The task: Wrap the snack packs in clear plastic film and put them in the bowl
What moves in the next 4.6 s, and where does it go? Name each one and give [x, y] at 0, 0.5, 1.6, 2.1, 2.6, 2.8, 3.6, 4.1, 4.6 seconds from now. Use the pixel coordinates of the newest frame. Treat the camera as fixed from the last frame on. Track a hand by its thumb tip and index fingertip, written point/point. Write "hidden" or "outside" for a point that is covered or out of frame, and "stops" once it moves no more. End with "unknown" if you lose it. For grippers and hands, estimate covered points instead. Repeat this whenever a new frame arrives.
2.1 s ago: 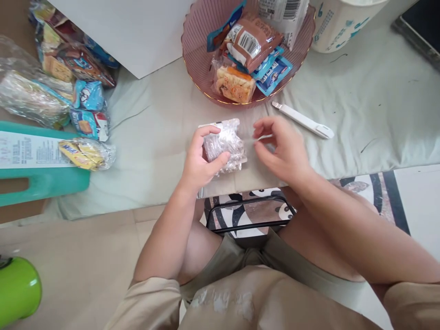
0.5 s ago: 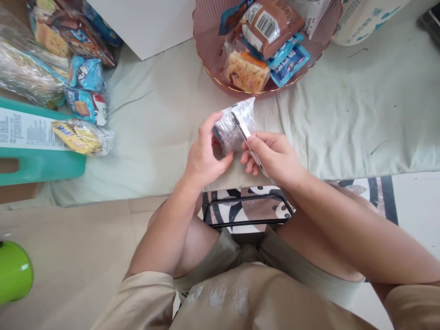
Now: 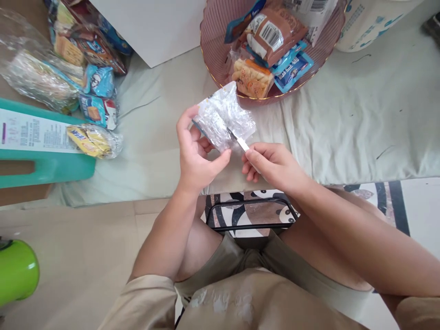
white utility knife: [247, 149] [257, 152] [319, 112] stops
clear plastic film: [224, 119] [201, 109] [234, 138] [235, 149] [244, 140] [241, 143] [241, 151] stops
dark brown and white snack pack: [220, 119] [202, 107] [238, 138] [257, 152] [250, 142] [250, 141] [245, 145] [243, 153] [253, 155]
left hand: [239, 151]/[201, 107] [212, 137]/[166, 100] [224, 147]/[226, 138] [219, 136]/[209, 131] unknown
right hand: [234, 151]/[245, 166] [245, 153]/[254, 168] [287, 122]/[279, 112] [274, 147]/[258, 144] [331, 117]/[308, 121] [266, 155]/[264, 136] [258, 159]/[244, 161] [250, 149]/[240, 148] unknown

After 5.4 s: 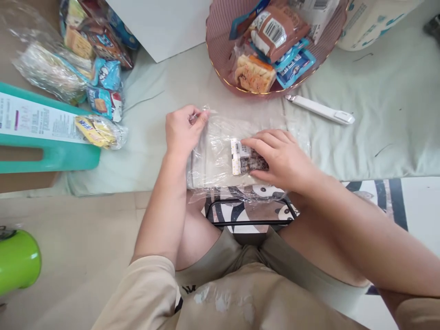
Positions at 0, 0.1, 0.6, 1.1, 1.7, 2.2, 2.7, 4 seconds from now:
clear plastic film: [241, 154] [241, 153] [244, 156] [249, 156] [239, 159] [241, 155] [243, 157] [255, 152]
dark brown and white snack pack: [250, 157] [252, 156] [312, 131] [278, 28] [244, 82] stops
small blue snack pack: [245, 153] [245, 153] [245, 153] [245, 153] [245, 153] [248, 154] [243, 158] [291, 79]
right hand: [252, 169]/[239, 145] [251, 168]/[242, 142] [325, 147]/[291, 114] [278, 19]/[279, 32] [252, 143]/[246, 148] [249, 162]/[244, 144] [254, 160]/[258, 159] [311, 79]/[321, 64]

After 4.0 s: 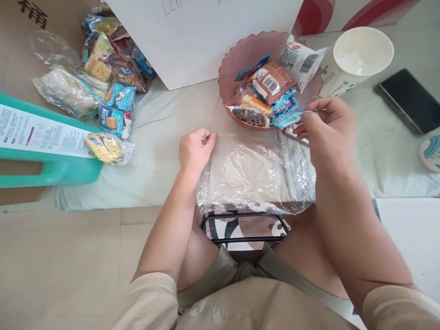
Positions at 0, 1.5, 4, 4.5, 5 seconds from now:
small blue snack pack: [287, 118] [268, 81] [236, 70] [235, 79] [239, 76]
left hand: [213, 135]/[209, 145] [215, 134]/[209, 146] [218, 135]/[214, 147] [219, 134]/[214, 146] [223, 135]/[217, 145]
right hand: [302, 119]/[309, 111] [290, 100]/[277, 96] [254, 27]/[250, 27] [232, 64]/[238, 70] unknown

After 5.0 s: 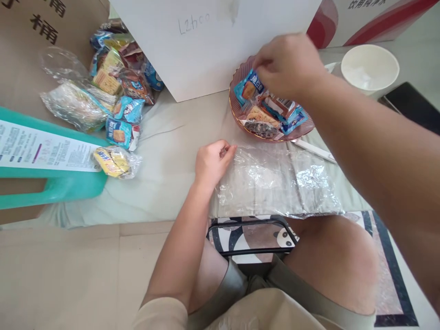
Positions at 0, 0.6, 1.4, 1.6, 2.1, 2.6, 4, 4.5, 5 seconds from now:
clear plastic film: [278, 182] [264, 175] [263, 181] [263, 182] [267, 184] [274, 178] [278, 157] [272, 157] [280, 170]
left hand: [235, 146]/[227, 157] [232, 147]/[226, 153] [228, 146]/[218, 150] [225, 146]/[216, 150] [235, 156]/[219, 147] [231, 153]/[216, 144] [222, 148]/[218, 145] [224, 150]/[217, 145] [226, 153]/[215, 154]

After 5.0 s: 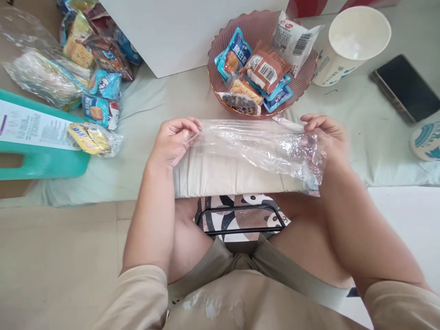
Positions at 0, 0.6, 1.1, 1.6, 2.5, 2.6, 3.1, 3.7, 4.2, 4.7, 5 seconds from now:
clear plastic film: [258, 148] [256, 144] [249, 148] [249, 158] [241, 168] [241, 169] [230, 170] [228, 164] [226, 162] [225, 164] [228, 160]
left hand: [203, 131]/[193, 133] [216, 155]/[202, 138] [206, 175]/[207, 171] [219, 156]/[209, 119] [216, 168]/[213, 151] [215, 177]/[214, 164] [199, 178]/[204, 158] [189, 165]/[189, 145] [193, 155]/[186, 151] [192, 152]/[185, 147] [190, 147]/[193, 155]
right hand: [298, 127]/[304, 133] [289, 134]/[297, 138] [288, 136]/[294, 141] [289, 141]/[289, 134] [282, 185]/[280, 185] [283, 189]/[284, 191] [276, 205]/[280, 210] [278, 211]/[287, 213] [279, 214]/[287, 215] [278, 213]/[286, 215] [276, 212]/[281, 213]

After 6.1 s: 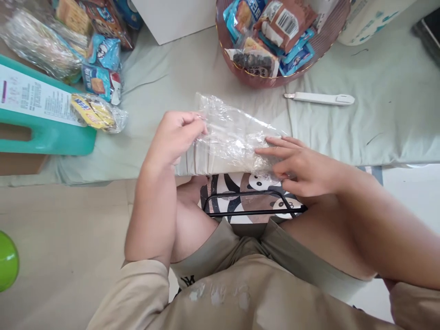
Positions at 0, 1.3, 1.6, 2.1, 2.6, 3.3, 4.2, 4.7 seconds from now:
clear plastic film: [237, 138] [243, 153] [244, 156] [250, 132] [261, 134] [273, 119] [253, 121] [253, 117]
left hand: [207, 126]/[205, 135] [199, 138]/[195, 123] [210, 144]/[211, 131] [229, 143]/[241, 135] [230, 147]/[234, 154] [244, 140]/[233, 104] [231, 147]/[243, 120] [233, 148]/[241, 135]
right hand: [282, 185]/[285, 187] [277, 137]/[276, 124] [248, 154]/[248, 140] [257, 136]/[269, 137] [262, 121]/[279, 126] [293, 107]/[295, 122] [284, 126]/[306, 86] [284, 130]/[280, 113]

